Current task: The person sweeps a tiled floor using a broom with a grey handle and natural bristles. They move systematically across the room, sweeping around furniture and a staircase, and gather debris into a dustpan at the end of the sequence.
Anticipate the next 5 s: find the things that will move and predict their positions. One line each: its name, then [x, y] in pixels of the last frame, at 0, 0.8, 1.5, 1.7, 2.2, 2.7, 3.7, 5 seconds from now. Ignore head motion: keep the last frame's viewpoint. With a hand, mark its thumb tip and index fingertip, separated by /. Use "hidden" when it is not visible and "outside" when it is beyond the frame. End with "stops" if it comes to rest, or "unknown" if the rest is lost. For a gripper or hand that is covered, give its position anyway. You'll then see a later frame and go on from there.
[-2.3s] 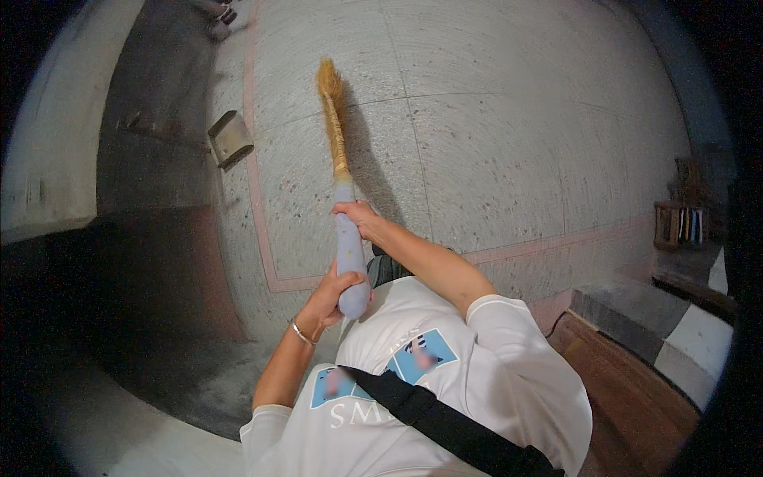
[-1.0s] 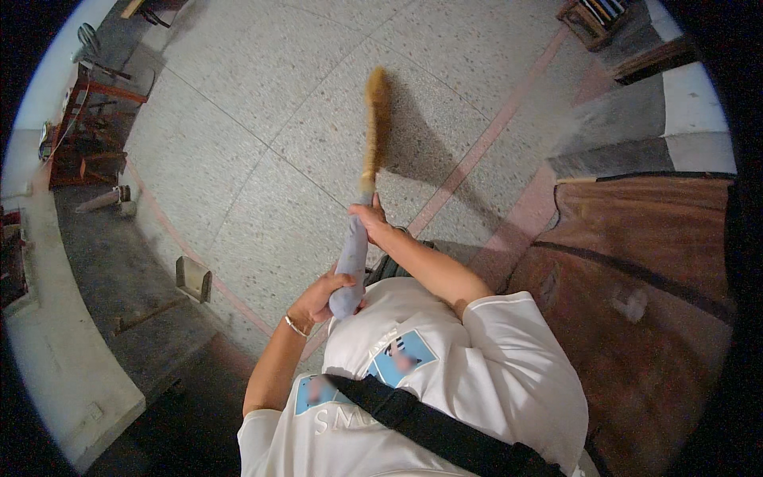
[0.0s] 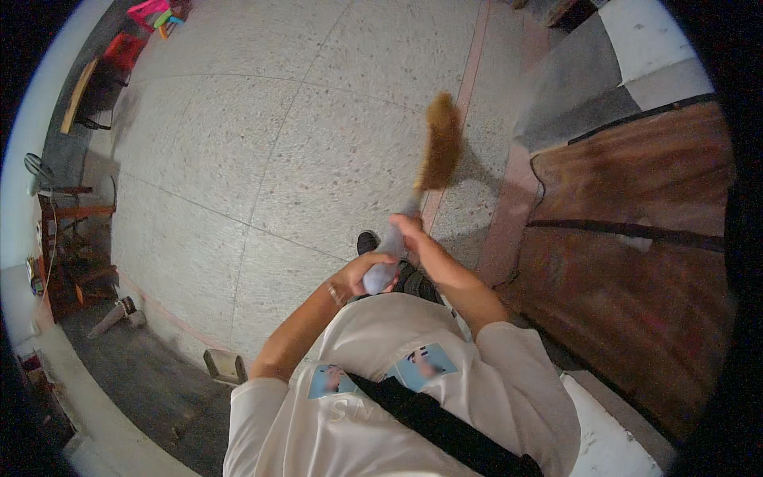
straw broom with grey handle: [416, 193] [468, 134] [520, 110] [506, 105] [407, 91] [497, 73] [436, 14] outside
left hand: [393, 258]/[399, 266] [453, 191]/[453, 199] [520, 144]/[520, 154] [503, 127]/[504, 138] [470, 131]/[461, 137] [504, 102]/[504, 113] [451, 35]/[446, 42] outside/[486, 2]
right hand: [390, 218]/[393, 213] [442, 157]/[447, 154] [499, 130]/[498, 132] [480, 123]/[478, 126] [402, 126]/[399, 125] [478, 96]/[479, 97] [424, 38]/[427, 41] [453, 2]/[451, 6]

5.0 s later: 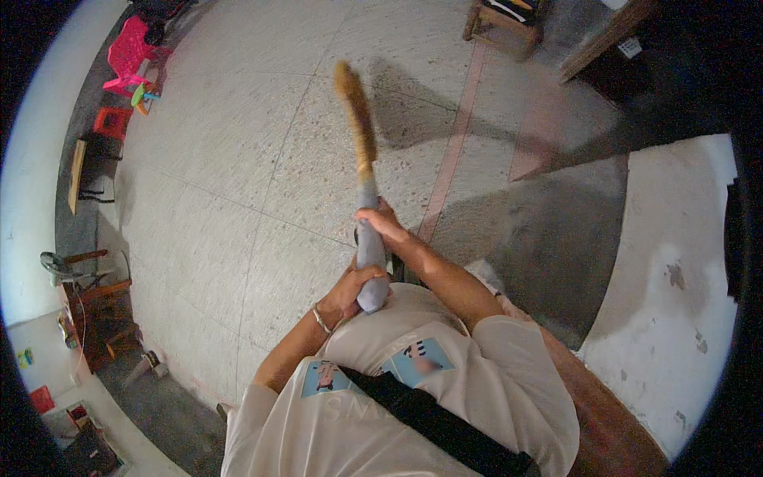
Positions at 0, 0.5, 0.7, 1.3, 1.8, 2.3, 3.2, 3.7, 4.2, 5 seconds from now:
straw broom with grey handle: [366, 181] [466, 156] [418, 136] [341, 84] [437, 61] [400, 33] [317, 29] outside outside outside
left hand: [382, 271]/[382, 260] [431, 191]/[436, 203] [380, 173]/[387, 186] [343, 131]/[350, 137] [421, 81]/[428, 93] [426, 53]/[418, 59] [339, 33]/[337, 44] outside/[415, 3] outside outside
right hand: [357, 215]/[363, 204] [439, 170]/[441, 172] [394, 159]/[399, 160] [336, 119]/[346, 114] [418, 91]/[420, 94] [397, 63]/[399, 63] [318, 55]/[324, 57] [409, 13]/[414, 19] outside/[391, 5] [368, 2]/[371, 7]

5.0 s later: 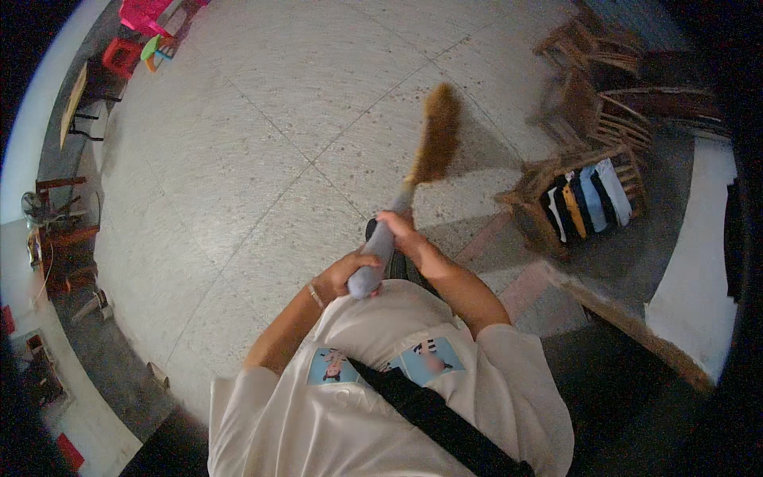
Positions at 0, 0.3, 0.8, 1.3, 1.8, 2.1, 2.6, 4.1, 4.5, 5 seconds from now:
straw broom with grey handle: [407, 190] [313, 178] [448, 121] [521, 122] [533, 100] [523, 101] [391, 80] [536, 34] [519, 29] outside
left hand: [379, 262]/[385, 259] [336, 258]/[330, 239] [441, 201]/[436, 180] [530, 161]/[521, 160] [559, 150]/[542, 142] [529, 127]/[531, 138] [454, 118]/[436, 121] [561, 56]/[547, 57] [528, 37]/[529, 46] [502, 17]/[486, 23]
right hand: [379, 216]/[384, 210] [308, 211]/[317, 199] [424, 151]/[431, 146] [493, 142]/[492, 143] [516, 126]/[516, 128] [500, 122]/[500, 124] [388, 115]/[385, 111] [520, 51]/[520, 54] [501, 49]/[497, 54] [438, 27]/[434, 28]

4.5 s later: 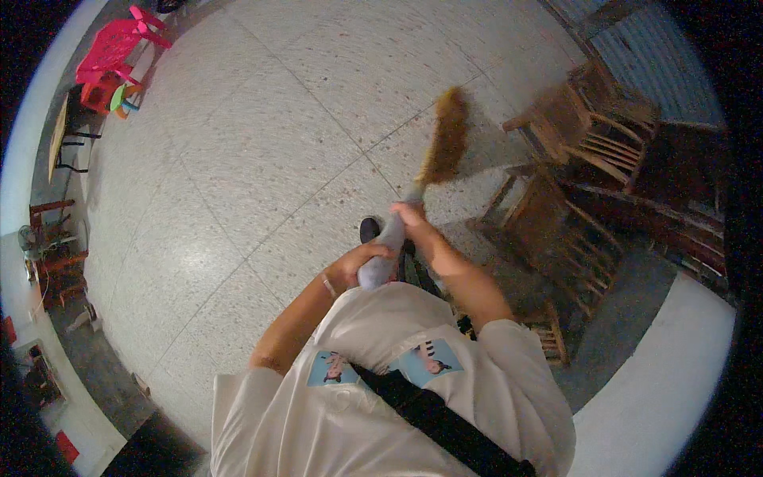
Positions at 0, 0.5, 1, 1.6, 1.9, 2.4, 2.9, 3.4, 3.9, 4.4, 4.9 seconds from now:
straw broom with grey handle: [417, 188] [304, 172] [478, 122] [464, 88] [504, 90] [437, 74] [373, 43] [499, 28] [434, 16] [337, 41] [366, 53]
left hand: [389, 253]/[394, 257] [335, 251]/[330, 239] [467, 173]/[464, 164] [483, 156]/[480, 135] [513, 128]/[500, 121] [434, 107]/[435, 114] [410, 78]/[398, 78] [491, 31]/[491, 41] [439, 26]/[447, 36] [399, 34]/[386, 47] [392, 66]/[392, 77]
right hand: [394, 210]/[391, 211] [303, 202]/[311, 188] [450, 144]/[455, 143] [444, 111]/[444, 111] [482, 108]/[482, 110] [409, 107]/[408, 110] [365, 71]/[369, 69] [485, 44]/[483, 49] [422, 46]/[428, 48] [348, 76]/[345, 71] [367, 91]/[375, 84]

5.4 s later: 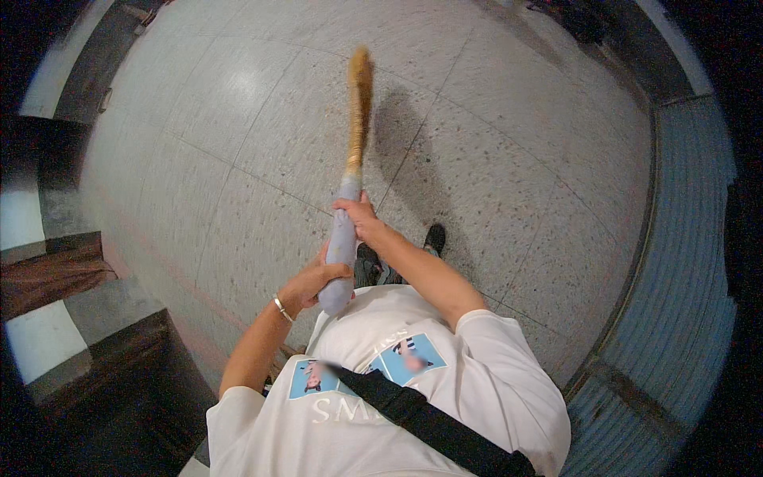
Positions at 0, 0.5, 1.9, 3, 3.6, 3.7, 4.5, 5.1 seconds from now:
straw broom with grey handle: [352, 178] [522, 179] [407, 94] [472, 34] [375, 8] [381, 8] [343, 20] outside
left hand: [352, 269]/[347, 240] [501, 207]/[499, 209] [372, 124]/[383, 129] [454, 23]/[457, 35] [398, 2]/[382, 18] [399, 3]/[385, 16] [353, 21]/[347, 32] outside
right hand: [337, 202]/[351, 191] [501, 191]/[496, 196] [384, 122]/[399, 125] [457, 59]/[459, 66] [367, 39]/[374, 44] [373, 37]/[381, 41] [336, 51]/[348, 51] [435, 13]/[441, 15]

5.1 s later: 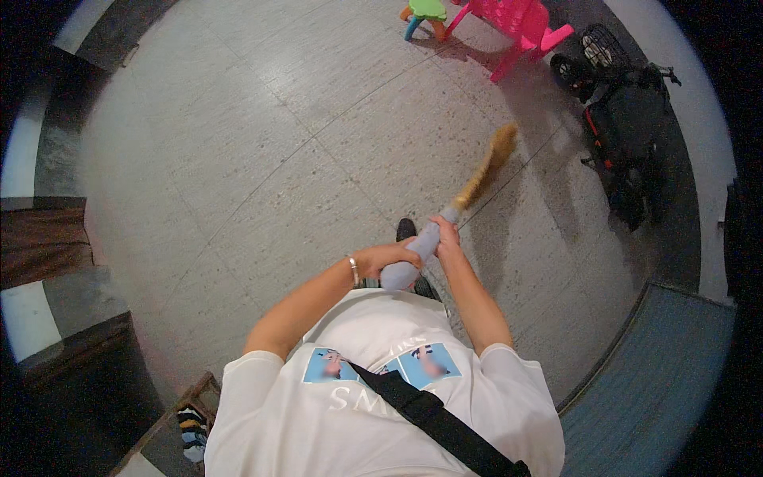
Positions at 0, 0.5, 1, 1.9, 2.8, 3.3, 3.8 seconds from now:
straw broom with grey handle: [454, 209] [406, 164] [421, 138] [332, 97] [395, 56] [371, 40] [295, 53]
left hand: [420, 263]/[425, 244] [399, 220]/[392, 208] [411, 197]/[404, 180] [330, 143]/[326, 135] [387, 59]/[384, 70] [360, 45]/[357, 56] [294, 50]/[288, 65]
right hand: [432, 217]/[439, 216] [379, 188]/[393, 184] [398, 164]/[410, 160] [322, 127]/[334, 122] [375, 83]/[389, 87] [358, 70]/[369, 74] [289, 84]/[297, 86]

